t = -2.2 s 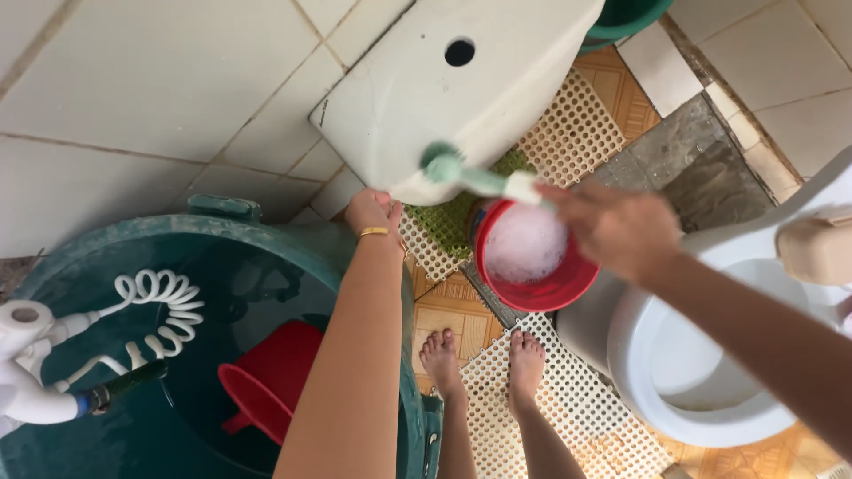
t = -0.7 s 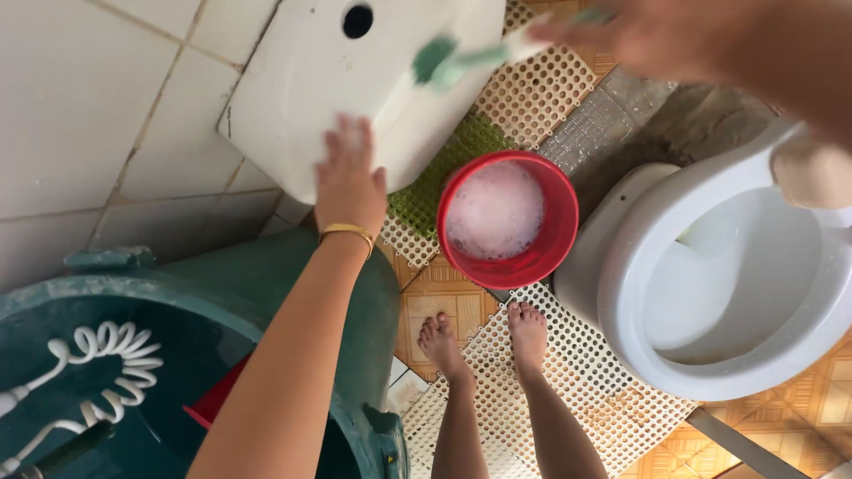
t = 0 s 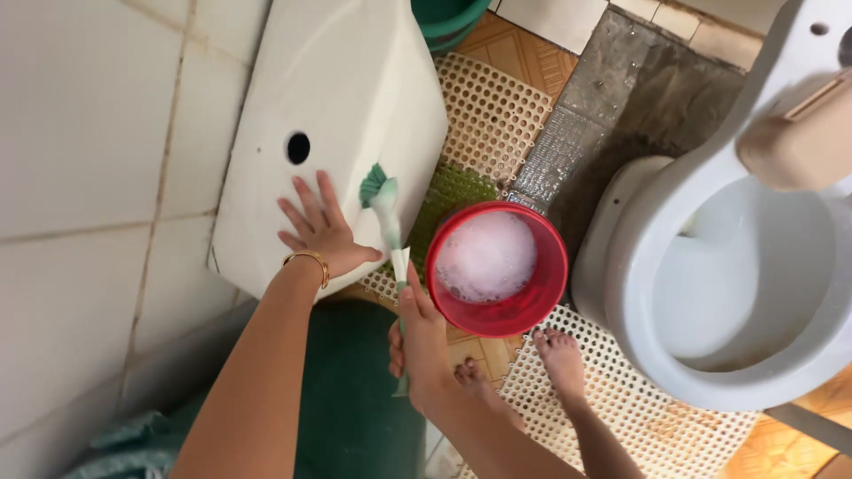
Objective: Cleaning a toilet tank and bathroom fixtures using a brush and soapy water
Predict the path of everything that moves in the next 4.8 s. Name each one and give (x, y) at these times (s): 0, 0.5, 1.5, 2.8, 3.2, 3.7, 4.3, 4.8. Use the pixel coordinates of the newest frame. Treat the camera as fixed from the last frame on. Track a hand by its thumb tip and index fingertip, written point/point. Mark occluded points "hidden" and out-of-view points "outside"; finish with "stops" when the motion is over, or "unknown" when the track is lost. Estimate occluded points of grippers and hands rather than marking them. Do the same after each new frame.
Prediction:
green scrub brush: (399, 266) (417, 197) (455, 76) (445, 215) (503, 263) (522, 271) (450, 318) (364, 330)
left hand: (383, 254)/(318, 172) (373, 198)/(322, 114) (386, 170)/(332, 87) (366, 288)/(312, 237) (492, 310)/(449, 269) (449, 301)/(437, 288) (335, 237)/(292, 209) (330, 242)/(291, 214)
right hand: (413, 266)/(411, 250) (429, 211)/(430, 185) (466, 97)/(469, 64) (475, 245)/(456, 202) (532, 277)/(523, 263) (512, 278)/(514, 269) (502, 354)/(502, 340) (368, 336)/(361, 352)

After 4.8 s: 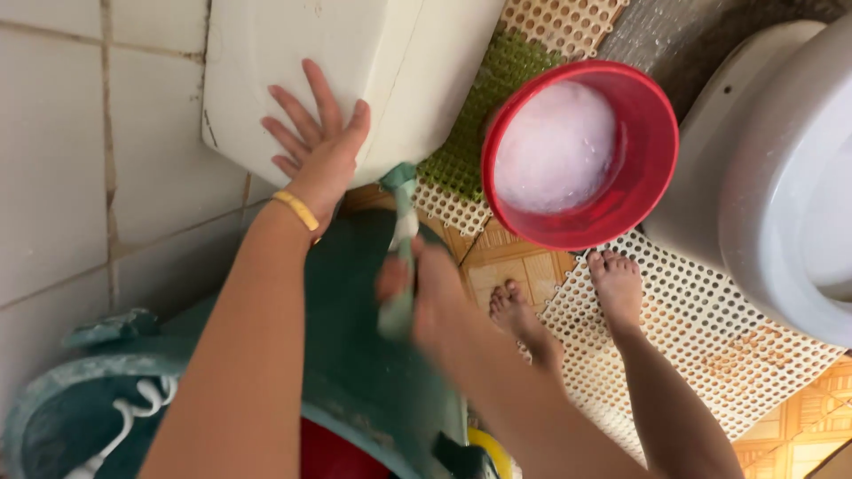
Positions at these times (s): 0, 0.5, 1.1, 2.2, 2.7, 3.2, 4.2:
green scrub brush: (405, 234) (385, 260) (408, 224) (459, 185) (441, 184) (425, 197) (449, 203)
left hand: (364, 99)/(306, 61) (348, 94)/(301, 56) (348, 95)/(297, 54) (358, 93)/(290, 58) (350, 97)/(283, 63) (348, 97)/(282, 65) (348, 95)/(292, 48)
right hand: (409, 243)/(402, 262) (406, 268)/(399, 306) (411, 233)/(410, 250) (463, 186)/(452, 201) (430, 223)/(423, 211) (420, 245)/(427, 207) (427, 259)/(460, 213)

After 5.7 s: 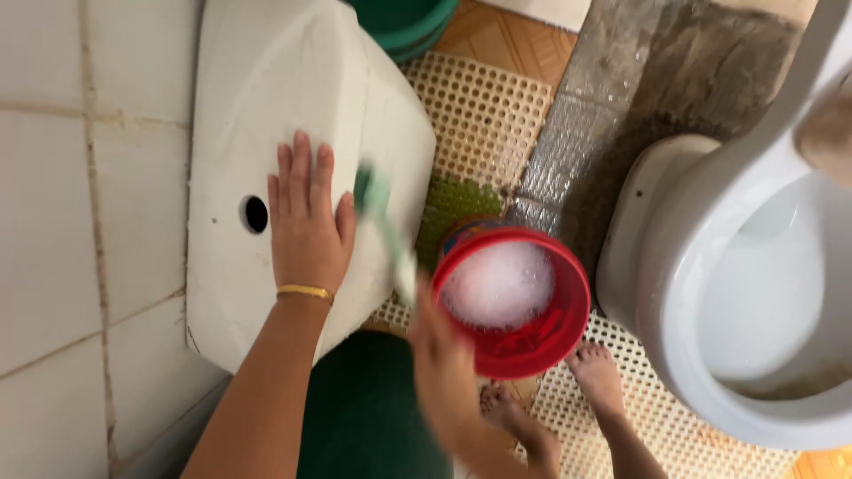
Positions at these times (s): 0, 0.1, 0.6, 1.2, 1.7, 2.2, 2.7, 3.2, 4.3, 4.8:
green scrub brush: (406, 275) (422, 134) (446, 140) (424, 269) (419, 306) (435, 289) (522, 347) (531, 293) (533, 351) (420, 392)
red bucket of soapy water: (511, 299) (511, 299) (511, 299) (511, 299) (511, 299) (511, 299) (511, 299) (511, 299) (542, 338) (541, 336)
left hand: (346, 198)/(323, 147) (348, 197)/(326, 148) (353, 179)/(332, 123) (352, 166)/(327, 110) (355, 164)/(336, 107) (353, 165)/(336, 109) (342, 168)/(328, 117) (443, 295)/(429, 241) (469, 340)/(464, 300) (343, 273)/(309, 221)
right hand: (420, 314)/(426, 271) (430, 223)/(437, 186) (448, 206)/(456, 172) (437, 312)/(444, 277) (421, 317)/(435, 288) (439, 303)/(446, 281) (552, 384)/(556, 363) (526, 311)/(534, 287) (545, 357)/(542, 361) (434, 441)/(436, 394)

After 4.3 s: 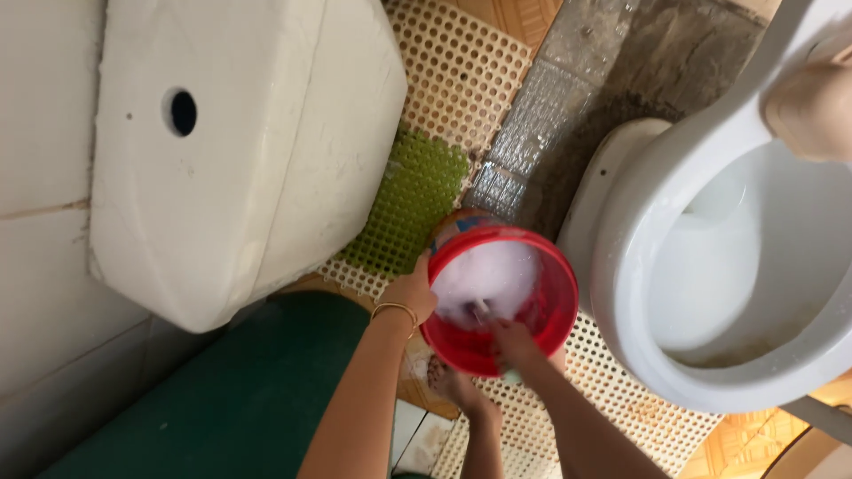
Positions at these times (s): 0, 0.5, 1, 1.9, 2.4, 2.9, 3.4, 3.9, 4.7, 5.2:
green scrub brush: (487, 319) (368, 335) (369, 280) (412, 208) (455, 49) (440, 102) (437, 98) (452, 149) (449, 143) (427, 136)
left hand: (425, 298)/(424, 259) (292, 197)/(255, 126) (304, 160)/(252, 80) (318, 101)/outside (322, 76)/outside (330, 63)/outside (330, 60)/outside stops
right hand: (499, 325)/(495, 330) (379, 385)/(386, 339) (383, 282)/(377, 303) (416, 212)/(418, 200) (472, 78)/(468, 39) (454, 114)/(454, 120) (447, 113)/(445, 106) (456, 157)/(459, 146) (455, 155)/(461, 136) (428, 154)/(437, 140)

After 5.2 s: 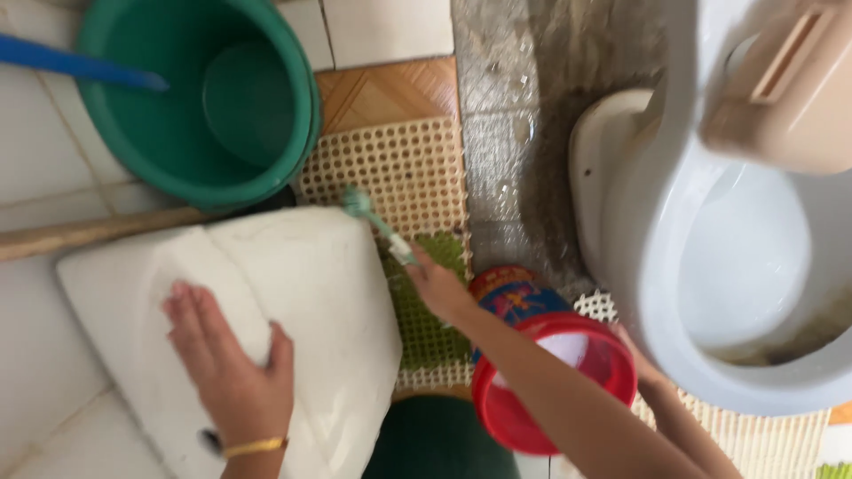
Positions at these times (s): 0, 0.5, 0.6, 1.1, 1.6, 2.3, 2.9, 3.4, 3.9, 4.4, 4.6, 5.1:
green scrub brush: (401, 249) (390, 248) (410, 284) (414, 285) (446, 368) (730, 376) (827, 363) (779, 468) (643, 444) (569, 337) (559, 378) (499, 329)
left hand: (275, 326)/(198, 288) (274, 326)/(201, 287) (273, 328)/(198, 288) (272, 326)/(198, 286) (274, 323)/(198, 285) (545, 303)/(530, 294) (425, 292)/(415, 189) (578, 398)/(561, 360) (453, 431)/(421, 419) (366, 457)/(305, 449) (344, 453)/(290, 406) (345, 396)/(319, 363)
right hand: (410, 268)/(411, 243) (399, 266)/(402, 250) (413, 305)/(416, 293) (420, 303)/(425, 284) (449, 396)/(453, 367) (790, 418)/(745, 408) outside/(839, 358) outside/(772, 456) outside/(660, 435) (571, 362)/(567, 335) (565, 391)/(552, 365) (521, 357)/(495, 337)

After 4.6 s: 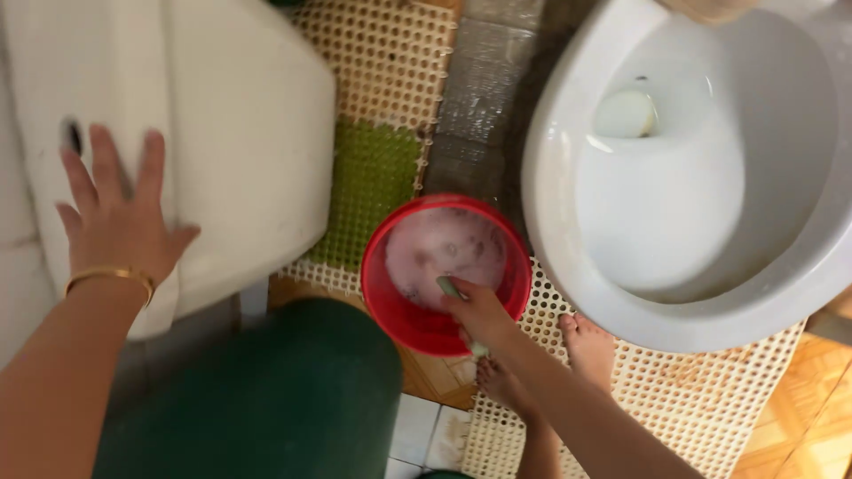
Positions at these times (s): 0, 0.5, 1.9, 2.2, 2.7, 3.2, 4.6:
green scrub brush: (453, 291) (393, 168) (369, 150) (368, 123) (368, 161) (372, 120) (367, 203)
left hand: (194, 229)/(151, 134) (222, 183)/(204, 127) (274, 151)/(261, 87) (272, 151)/(263, 85) (288, 149)/(274, 77) (347, 146)/(326, 112) (288, 250)/(303, 250)
right hand: (451, 301)/(452, 281) (401, 194)/(390, 185) (368, 149)/(369, 151) (365, 138)/(368, 141) (368, 160)/(370, 164) (371, 134)/(372, 132) (369, 199)/(373, 209)

